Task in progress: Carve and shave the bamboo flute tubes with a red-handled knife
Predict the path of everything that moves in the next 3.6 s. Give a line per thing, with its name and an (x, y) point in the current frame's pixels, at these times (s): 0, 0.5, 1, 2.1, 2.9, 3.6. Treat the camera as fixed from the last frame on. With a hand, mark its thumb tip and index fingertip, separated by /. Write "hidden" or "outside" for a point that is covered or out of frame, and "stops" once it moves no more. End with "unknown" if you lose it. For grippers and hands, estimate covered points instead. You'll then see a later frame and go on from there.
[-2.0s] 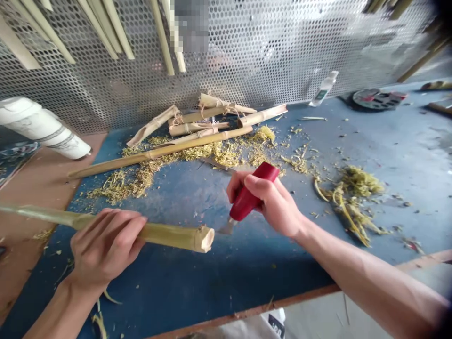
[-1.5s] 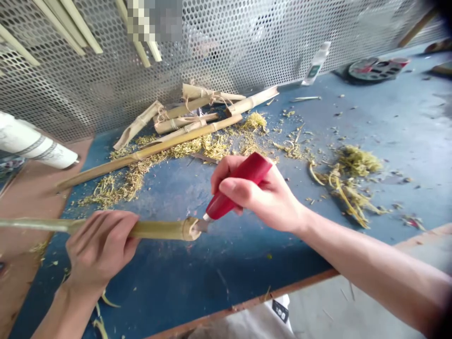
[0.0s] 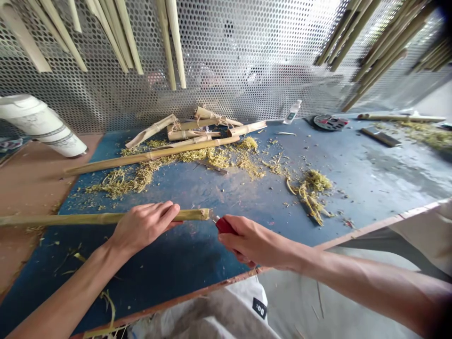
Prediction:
red-handled knife: (227, 229) (225, 226) (226, 220) (217, 139) (259, 104) (254, 170)
green bamboo flute tube with holes: (109, 218) (108, 217) (107, 216) (157, 169) (177, 153) (162, 149)
tan bamboo tube: (154, 154) (154, 154) (154, 154) (143, 158) (163, 113) (174, 202)
right hand: (217, 239)/(231, 243) (219, 237)/(234, 238) (224, 234)/(231, 230) (209, 147)/(210, 139) (249, 113)/(257, 112) (241, 175)/(254, 177)

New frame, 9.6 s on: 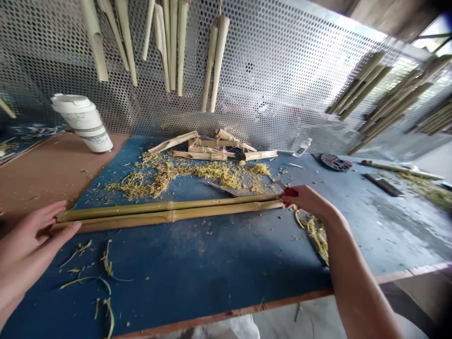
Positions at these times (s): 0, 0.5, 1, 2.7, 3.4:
red-handled knife: (290, 194) (290, 194) hidden (227, 214) (226, 218)
green bamboo flute tube with holes: (173, 205) (176, 204) (195, 203) (172, 208) (175, 208)
tan bamboo tube: (173, 216) (176, 215) (193, 213) (168, 218) (173, 229)

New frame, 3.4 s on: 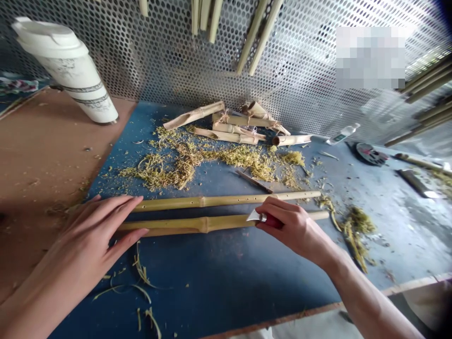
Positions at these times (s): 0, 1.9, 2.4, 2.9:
red-handled knife: (268, 219) (278, 211) (261, 217) (257, 218)
tan bamboo tube: (203, 225) (203, 214) stops
right hand: (258, 220)/(255, 217) (270, 208)/(263, 205) (257, 212)/(247, 207) (254, 212)/(246, 207)

